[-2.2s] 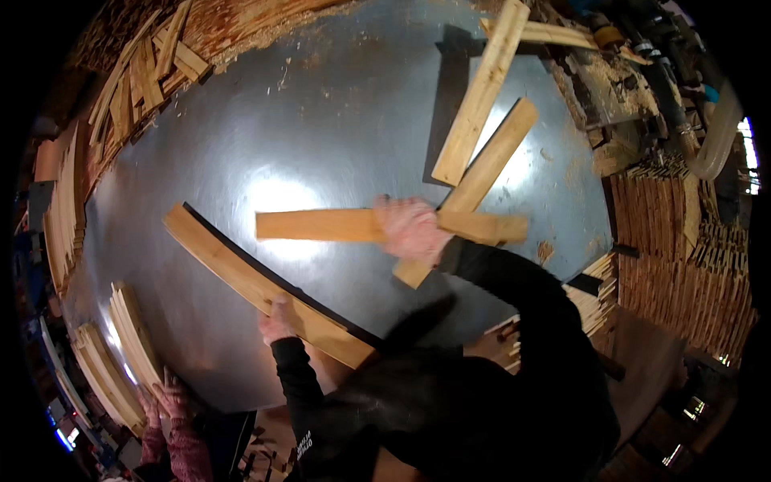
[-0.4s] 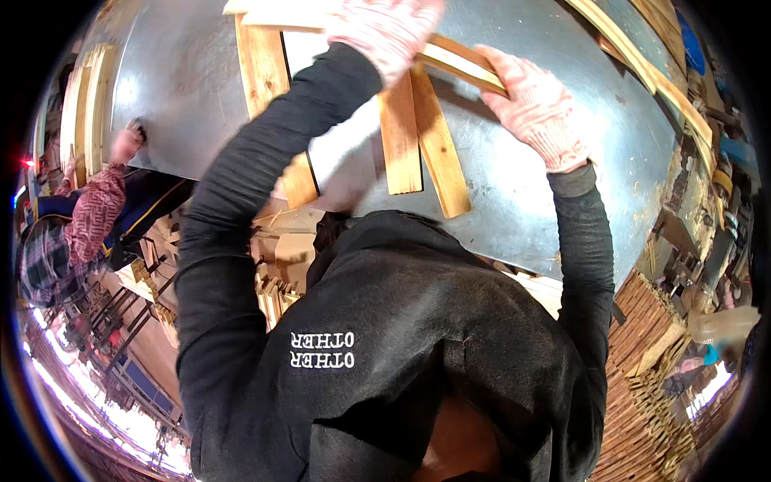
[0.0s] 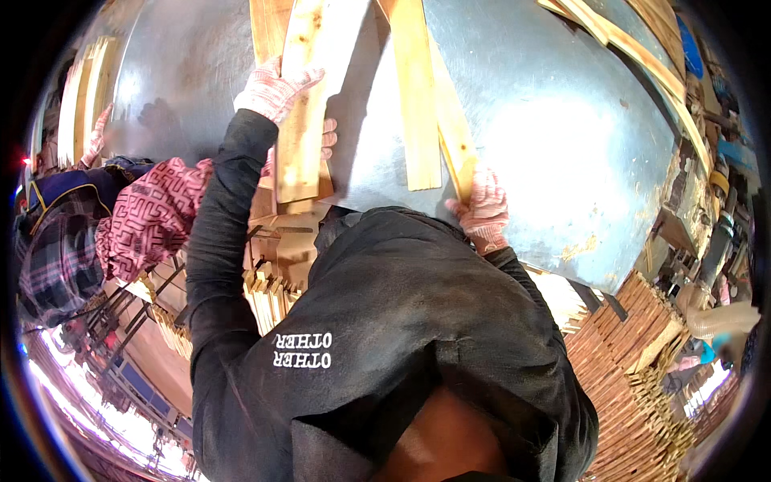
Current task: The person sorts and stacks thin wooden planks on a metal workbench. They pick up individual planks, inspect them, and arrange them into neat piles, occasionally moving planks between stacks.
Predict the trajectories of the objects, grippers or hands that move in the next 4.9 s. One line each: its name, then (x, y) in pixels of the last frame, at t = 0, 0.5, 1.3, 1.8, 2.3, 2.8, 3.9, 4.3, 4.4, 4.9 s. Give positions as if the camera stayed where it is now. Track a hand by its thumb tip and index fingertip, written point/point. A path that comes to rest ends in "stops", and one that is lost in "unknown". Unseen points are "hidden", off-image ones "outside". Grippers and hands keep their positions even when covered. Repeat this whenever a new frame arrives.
pale wooden plank: (301, 96) (343, 49) (206, 65) (213, 53) (213, 53) hidden hidden hidden hidden hidden
knotty yellow plank: (454, 120) (497, 39) (221, 62) (225, 53) (225, 53) hidden hidden hidden hidden hidden
pale wooden plank: hidden outside outside outside outside (416, 13) (417, 12) (273, 40) (278, 48) (277, 29)
tan wooden plank: hidden outside outside outside outside (426, 50) (421, 32) (285, 55) (289, 57) (294, 37)
tan wooden plank: hidden hidden hidden hidden hidden (626, 88) outside (303, 34) (301, 39) (286, 24)
tan wooden plank: hidden hidden hidden hidden hidden (624, 42) (581, 3) outside outside outside
long wooden plank: hidden hidden hidden hidden hidden hidden (654, 79) (534, 12) (538, 32) (371, 12)
left hand: (316, 74)/(306, 61) (362, 63)/(357, 65) (233, 99)/(209, 102) (403, 49)/(407, 40) (418, 58)/(420, 61) (442, 85)/(438, 83) (401, 78)/(389, 56) (307, 110)/(275, 99) (307, 111)/(275, 103) (297, 103)/(270, 98)
right hand: (447, 203)/(480, 159) (535, 140)/(536, 136) (478, 65)/(497, 39) (468, 38)/(463, 41) (541, 14)/outside (580, 79)/(623, 86) (618, 59)/(624, 25) (549, 30)/outside (507, 13)/outside outside

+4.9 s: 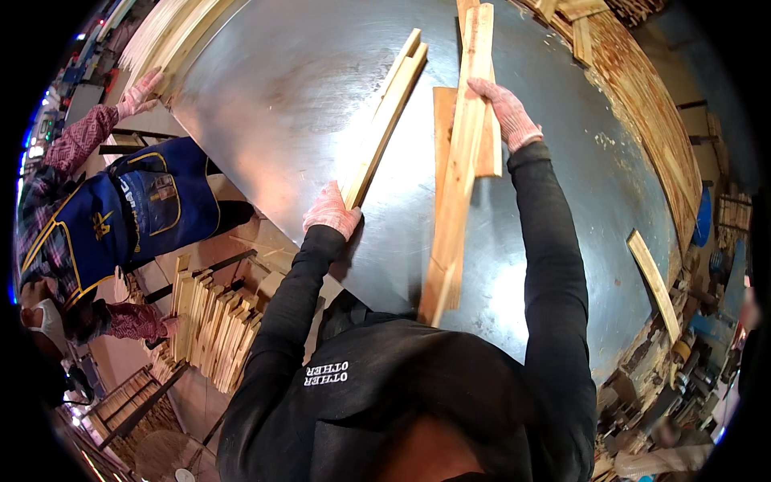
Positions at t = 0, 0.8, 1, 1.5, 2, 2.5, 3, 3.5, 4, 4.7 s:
pale wooden plank: (373, 127) (350, 128) (283, 107) (295, 128) (295, 128) (295, 128) (295, 128) (264, 117) (250, 128) (265, 102)
tan wooden plank: (381, 135) (369, 164) (363, 167) (357, 147) (355, 158) (359, 174) stops
tan wooden plank: (388, 139) (373, 162) (369, 166) (368, 151) (365, 162) (368, 174) stops
tan wooden plank: (482, 102) (395, 160) (389, 167) (382, 153) (386, 159) (388, 174) stops
long wooden plank: (461, 169) (385, 159) (382, 159) (381, 144) (384, 151) (376, 171) stops
pale wooden plank: (654, 283) (654, 283) (654, 283) (571, 139) (556, 180) (322, 87) (265, 130) (270, 127) (260, 125) (272, 104)
knotty wooden plank: hidden hidden hidden (651, 259) (651, 259) (651, 259) (565, 244) (545, 249) (297, 152) (278, 109)
long streaked plank: hidden hidden hidden hidden hidden hidden hidden (645, 246) (645, 246) (578, 142)
left hand: (358, 208)/(336, 186) (308, 195)/(309, 187) (261, 180)/(254, 171) (355, 230)/(322, 184) (360, 215)/(335, 168) (293, 157)/(279, 151) (286, 163)/(262, 150) (264, 155)/(250, 143) (261, 140)/(261, 124) (253, 166)/(231, 137)
right hand: (477, 81)/(471, 90) (358, 195)/(398, 174) (357, 208)/(395, 185) (568, 171)/(592, 147) (547, 189)/(554, 171) (575, 215)/(613, 223) (560, 226)/(592, 234) (580, 241)/(552, 208) (307, 97)/(331, 81) (566, 162)/(598, 142)

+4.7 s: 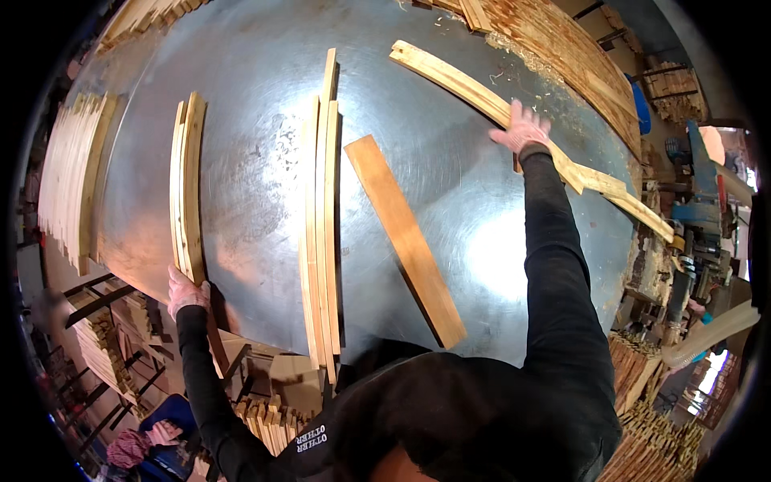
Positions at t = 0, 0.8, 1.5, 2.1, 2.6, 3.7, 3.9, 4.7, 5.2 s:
orange-brown wooden plank: (406, 239) (406, 239) (398, 262) (347, 211) (380, 253) (350, 224) stops
pale wooden plank: (179, 211) (173, 243) stops
pale wooden plank: (187, 211) (183, 246) stops
knotty wooden plank: (195, 211) (205, 238) (205, 238) (205, 238) (205, 238) (205, 238) (205, 238) (205, 238) (200, 210)
long streaked plank: (492, 106) (445, 194) (549, 295) (517, 404) hidden hidden hidden hidden hidden
knotty pale plank: (578, 176) (502, 158) (482, 180) (482, 180) (482, 180) (482, 180) (482, 180) (412, 83) (488, 196)
knotty yellow plank: hidden (571, 274) (571, 274) (571, 274) (571, 274) (482, 222) (435, 196) (223, 232) (211, 217)
left hand: (199, 278)/(166, 260) (408, 259)/(404, 244) (414, 261)/(414, 245) (378, 205)/(360, 186) (392, 218)/(397, 213) (343, 264)/(315, 236) (413, 254)/(442, 213) (236, 266)/(220, 273) (232, 245)/(185, 233)
right hand: (486, 127)/(508, 93) (519, 169)/(517, 143) (537, 290)/(533, 279) (516, 401)/(508, 404) (546, 391)/(548, 385) (520, 297)/(501, 291) (516, 277)/(511, 253) (445, 98)/(450, 72) (472, 191)/(477, 201)

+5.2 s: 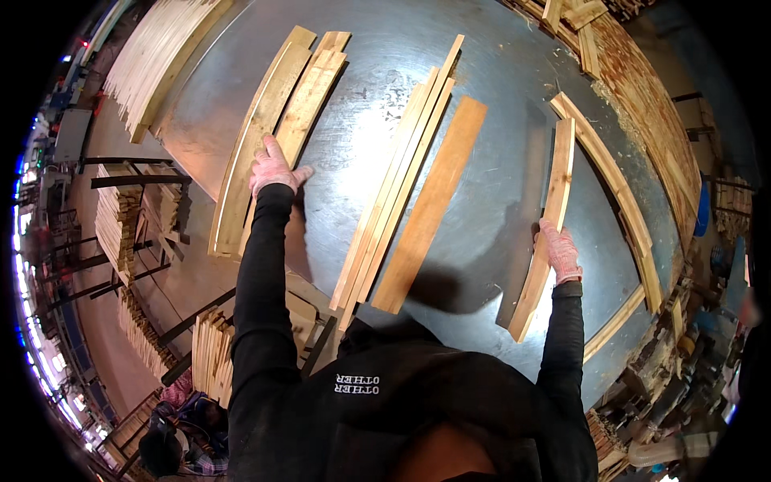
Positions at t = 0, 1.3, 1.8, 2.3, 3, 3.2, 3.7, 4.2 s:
orange-brown wooden plank: (434, 205) (434, 205) (434, 205) (407, 185) stops
knotty pale plank: (551, 229) (288, 122) (268, 148) stops
knotty yellow plank: (295, 139) (279, 118) hidden hidden hidden hidden hidden hidden
streaked wooden plank: (608, 169) (608, 169) (580, 158) (459, 188) (530, 328) (518, 246) (395, 168) (424, 197)
bunch of wooden planks: hidden hidden hidden (634, 246) (634, 246) (634, 246) (631, 229) (579, 214)
left hand: (305, 172)/(264, 141) (264, 194)/(236, 156) (433, 256)/(433, 204) (411, 224)/(391, 189) (455, 265)/(454, 233) (518, 295)/(515, 281) (396, 257)/(384, 241) (511, 284)/(492, 232)
right hand: (541, 217)/(541, 228) (333, 158)/(334, 139) (613, 186)/(619, 177) (485, 221)/(487, 216) (538, 355)/(538, 344) (546, 301)/(548, 279) (619, 245)/(635, 216) (568, 191)/(569, 158)

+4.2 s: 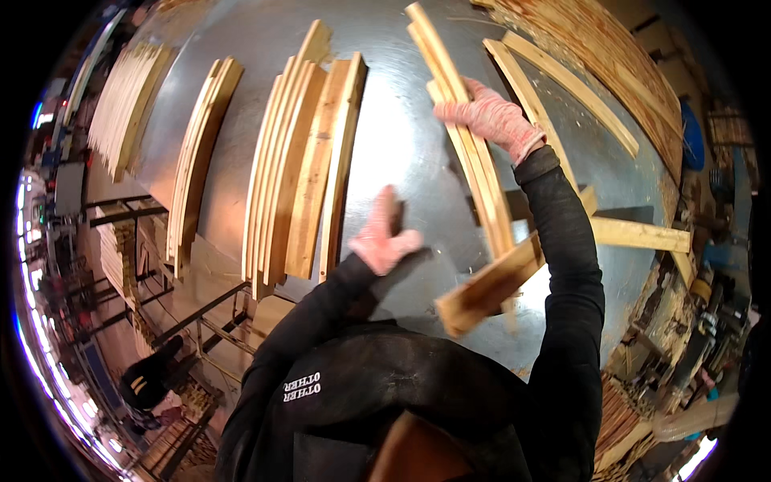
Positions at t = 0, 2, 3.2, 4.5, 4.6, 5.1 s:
bunch of wooden planks: (467, 139) (367, 213) (370, 199) (294, 213) stops
knotty wooden plank: (512, 271) (512, 271) (512, 271) (403, 253) (375, 176) (406, 198)
left hand: (414, 237)/(381, 186) (347, 244)/(331, 205) (301, 251)/(274, 216) (317, 241)/(269, 199) (327, 258)/(286, 208) (335, 278)/(304, 219)
right hand: (436, 116)/(454, 89) (400, 158)/(400, 155) (386, 187)/(418, 180) (421, 263)/(416, 219) (433, 212)/(437, 169) (450, 138)/(415, 148)

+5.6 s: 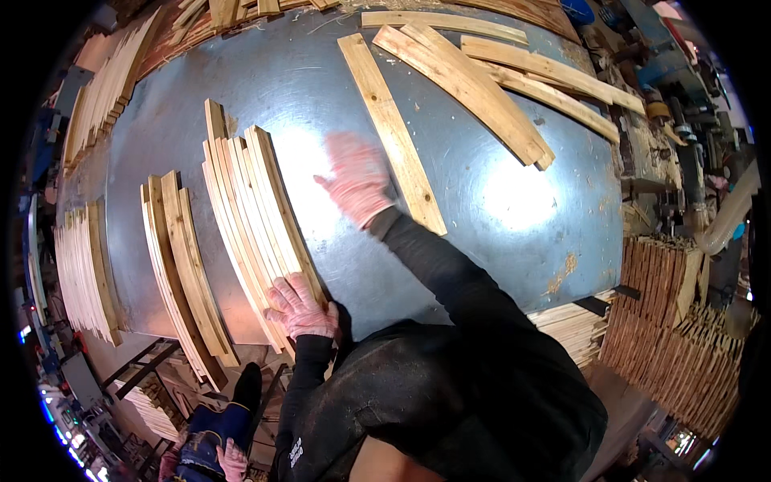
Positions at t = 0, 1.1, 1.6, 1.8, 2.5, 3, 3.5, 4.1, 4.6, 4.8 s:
pair of wooden planks: (470, 90) (421, 163) (391, 176) (356, 195) (298, 227) hidden hidden hidden hidden hidden
yellowish wooden plank: hidden hidden (308, 210) (308, 210) (308, 194) (184, 269) (195, 309) stops
pair of reddish planks: hidden (485, 59) (485, 59) (485, 59) (485, 59) (386, 64) (410, 138) (379, 204) (376, 200) (349, 215)
reddish-brown plank: hidden hidden hidden hidden hidden hidden hidden (499, 136) (394, 206) (363, 212)
left hand: (334, 305)/(288, 276) (394, 221)/(379, 211) (352, 254)/(332, 257) (392, 266)/(376, 244) (357, 315)/(303, 301) (238, 338)/(220, 326) (417, 248)/(412, 220) (411, 262)/(397, 251) (428, 279)/(381, 264) (400, 274)/(353, 267)
right hand: (322, 182)/(340, 149) (443, 188)/(440, 174) (384, 231)/(401, 182) (365, 242)/(374, 199) (319, 259)/(332, 220) (443, 73)/(430, 40) (394, 82)/(377, 96) (454, 177)/(457, 146) (373, 209)/(381, 192) (387, 139)/(388, 101)

